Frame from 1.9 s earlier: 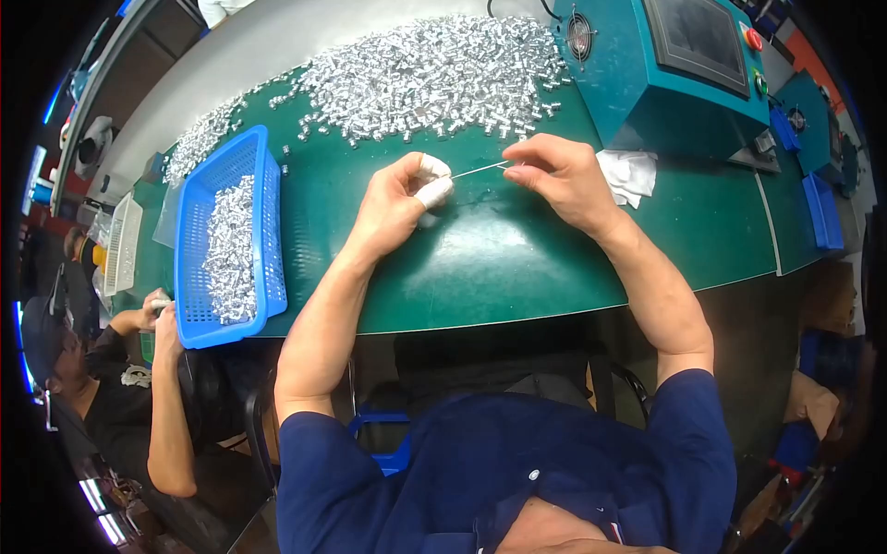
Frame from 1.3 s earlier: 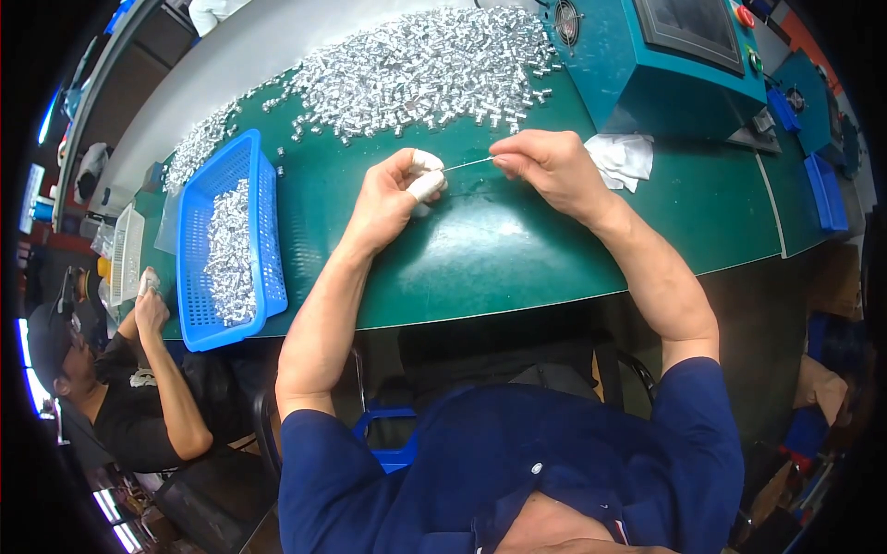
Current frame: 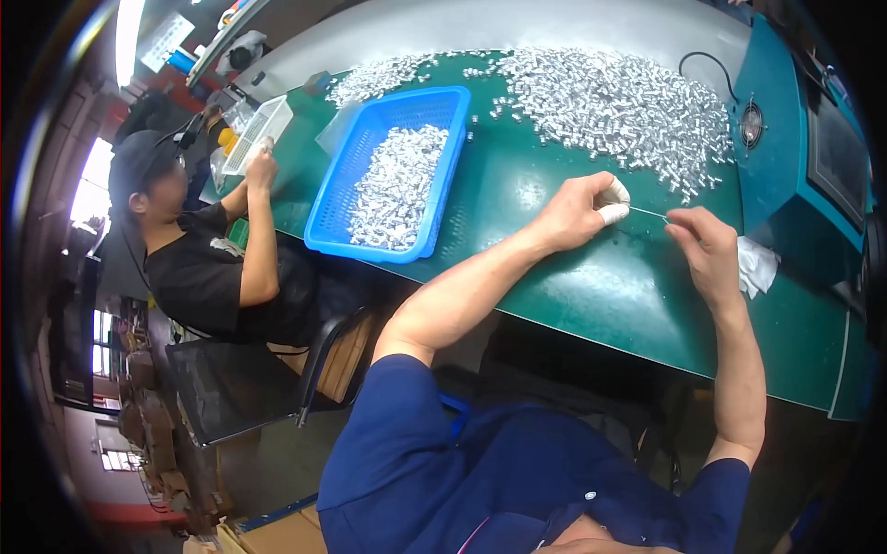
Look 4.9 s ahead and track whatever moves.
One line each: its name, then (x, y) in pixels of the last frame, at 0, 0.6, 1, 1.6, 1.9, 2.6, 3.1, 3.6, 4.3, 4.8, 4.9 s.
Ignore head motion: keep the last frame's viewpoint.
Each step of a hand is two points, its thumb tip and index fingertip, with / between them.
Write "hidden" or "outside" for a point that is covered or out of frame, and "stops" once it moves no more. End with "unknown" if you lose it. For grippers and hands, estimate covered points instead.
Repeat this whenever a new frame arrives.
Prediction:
right hand: (673, 224)/(674, 213) (667, 218)/(661, 225) (667, 225)/(671, 217) (667, 221)/(668, 212) (663, 218)/(655, 219) (669, 222)/(666, 215) (675, 222)/(671, 208) (676, 217)/(674, 209) (670, 214)/(658, 220) (665, 232)/(668, 213) (665, 230)/(669, 212)

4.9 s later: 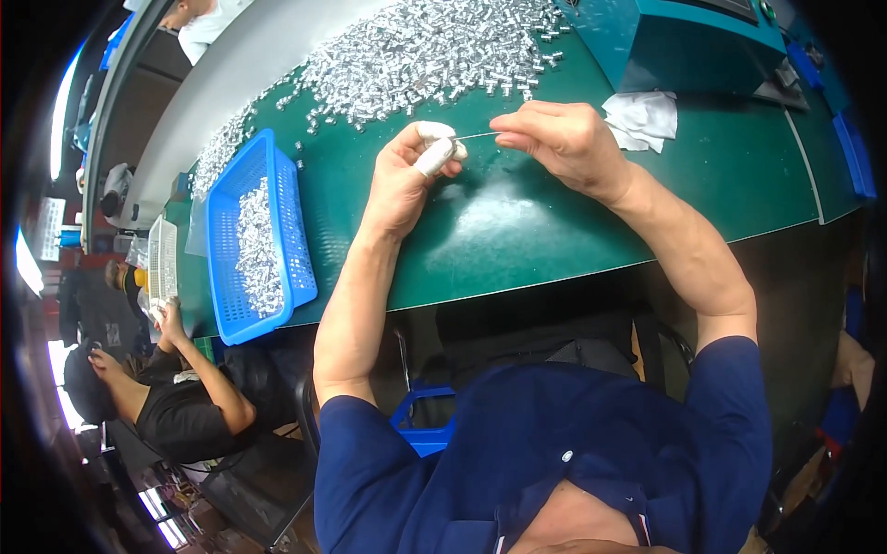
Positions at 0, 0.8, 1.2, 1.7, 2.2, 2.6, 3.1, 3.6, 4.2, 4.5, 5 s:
thin metal wire tool: (482, 134) (472, 126) (476, 107) (476, 120) (476, 130) (473, 122) (504, 118) (521, 113) (513, 111) (503, 128) (483, 135)
small silver metal fitting: (453, 140) (442, 133) (413, 118) (420, 132) (426, 135) (434, 125) hidden hidden hidden hidden (458, 138)
left hand: (450, 144)/(452, 135) (440, 140)/(436, 124) (418, 131)/(412, 117) (428, 142)/(416, 129) (439, 143)/(420, 132) (432, 133)/(426, 120) (471, 134)/(460, 128) (488, 134)/(477, 127) (483, 136)/(472, 130) (474, 140)/(468, 134) (464, 146)/(458, 139)
right hand: (505, 143)/(497, 123) (506, 113)/(509, 146) (518, 108)/(524, 118) (513, 122)/(520, 125) (509, 132)/(520, 132) (512, 126)/(515, 129) (526, 106)/(533, 133) (537, 90)/(540, 114) (530, 101)/(529, 115) (526, 116)/(527, 127) (506, 128)/(514, 134)

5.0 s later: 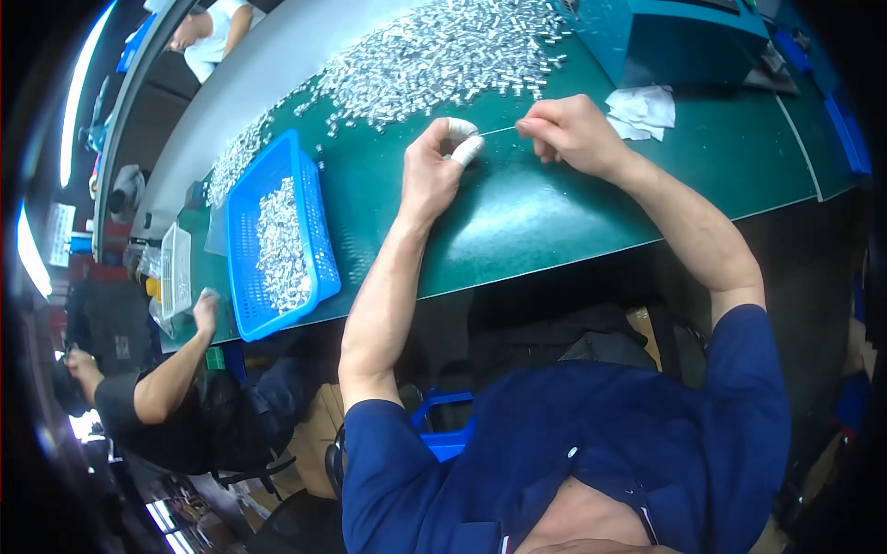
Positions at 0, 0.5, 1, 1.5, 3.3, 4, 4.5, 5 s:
thin metal wire tool: (499, 130) (497, 132) (499, 131) (501, 137) hidden (505, 107) (520, 115) (512, 125)
left hand: (481, 141)/(475, 135) (472, 143)/(463, 134) (470, 147)/(463, 137) (472, 148)/(466, 136) (436, 165)/(431, 154) (353, 182)/(341, 166) (446, 112)/(436, 103) (469, 135)/(468, 124)
right hand: (521, 123)/(528, 129) (522, 123)/(524, 132) (519, 117)/(526, 144) (523, 123)/(533, 150) (548, 88)/(548, 105) (536, 100)/(535, 111) (548, 99)/(545, 107) (544, 105)/(538, 113)

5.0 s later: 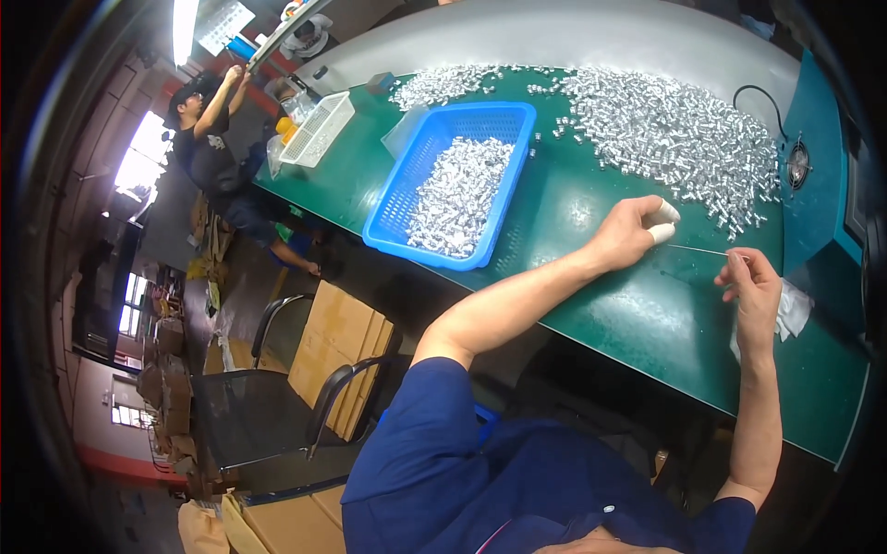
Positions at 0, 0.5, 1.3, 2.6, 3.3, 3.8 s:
thin metal wire tool: (703, 249) (711, 252) (712, 245) (719, 255) stops
right hand: (734, 255)/(725, 255) (744, 253)/(733, 249) (752, 255)/(739, 245) (739, 271)/(731, 256) stops

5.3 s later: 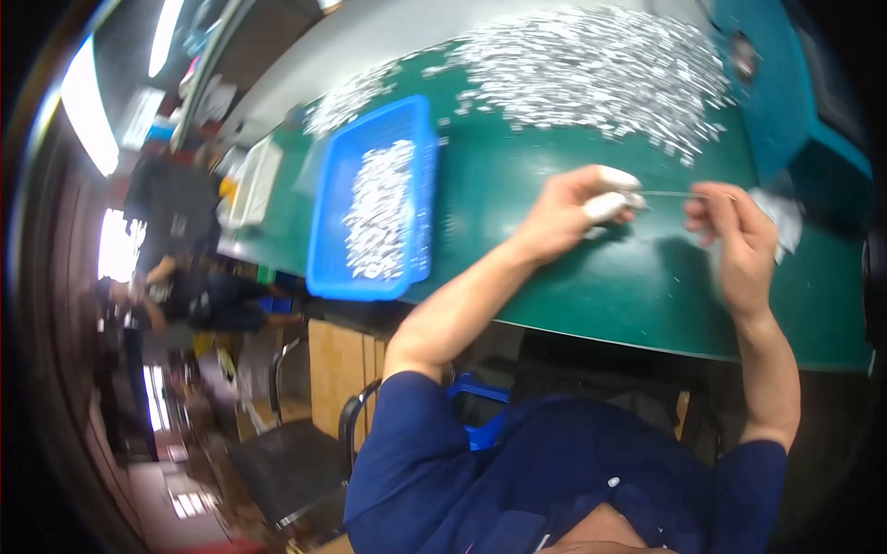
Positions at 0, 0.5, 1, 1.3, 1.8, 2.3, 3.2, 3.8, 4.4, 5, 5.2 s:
thin metal wire tool: (674, 194) (675, 189) (669, 187) (664, 187) (670, 177) (668, 197) (647, 185) (653, 189) (656, 187) (666, 202) (649, 194)
small silver metal fitting: (633, 198) (631, 187) (634, 191) (635, 193) (626, 180) (632, 192) (608, 182) (612, 184) (609, 186) (622, 200) (618, 186)
left hand: (621, 199)/(631, 184) (620, 184)/(631, 179) (627, 197)/(629, 185) (626, 199)/(630, 189) (623, 185)/(629, 180) (624, 197)/(629, 185) (602, 188)/(607, 175) (606, 191)/(611, 177) (604, 187)/(612, 180) (620, 203)/(627, 194) (612, 191)/(617, 179)
right hand: (715, 196)/(696, 192) (717, 194)/(695, 188) (713, 180)/(690, 187) (706, 179)/(684, 185) (704, 184)/(695, 166) (702, 192)/(698, 202) (676, 192)/(668, 194) (682, 185)/(672, 187) (685, 206)/(689, 174) (684, 224)/(701, 208) (674, 192)/(683, 221)

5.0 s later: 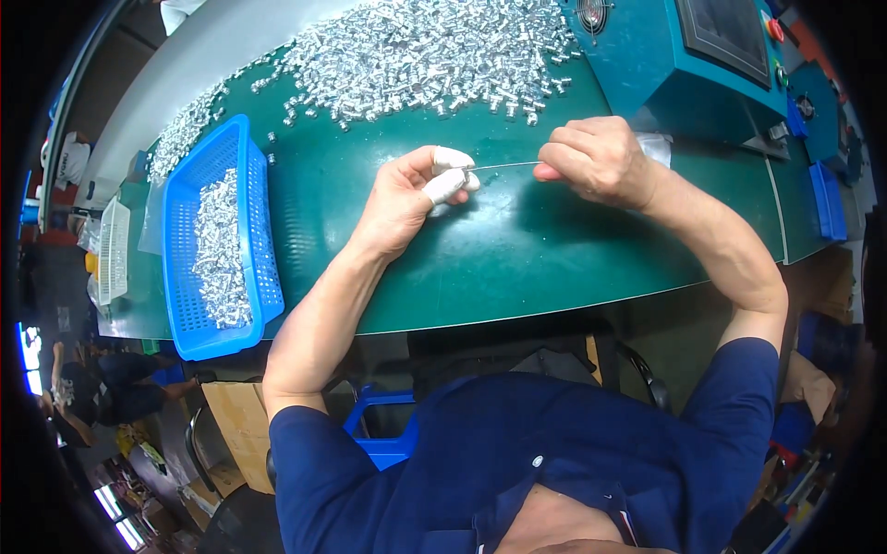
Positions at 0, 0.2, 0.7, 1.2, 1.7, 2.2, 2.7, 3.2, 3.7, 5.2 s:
thin metal wire tool: (513, 163) (494, 160) (501, 162) (509, 161) (504, 162) (506, 156) (515, 122) (504, 157) (490, 162) (509, 158)
small silver metal fitting: (464, 173) (457, 160) (460, 165) (459, 169) (451, 166) (450, 163) (415, 140) (431, 159) (429, 162) (471, 165)
left hand: (462, 177)/(469, 165) (452, 167)/(456, 153) (455, 170)/(459, 158) (455, 173)/(460, 161) (448, 171)/(453, 157) (449, 168)/(452, 154) (414, 148)/(413, 129) (440, 173)/(429, 154) (440, 169)/(428, 151) (469, 171)/(462, 159)
right hand: (537, 181)/(554, 161) (521, 152)/(537, 178) (533, 167)/(536, 152) (541, 166)/(536, 156) (538, 166)/(536, 154) (544, 154)/(537, 154) (566, 133)/(557, 131) (549, 167)/(550, 162) (537, 174)/(541, 168) (544, 143)/(543, 171)

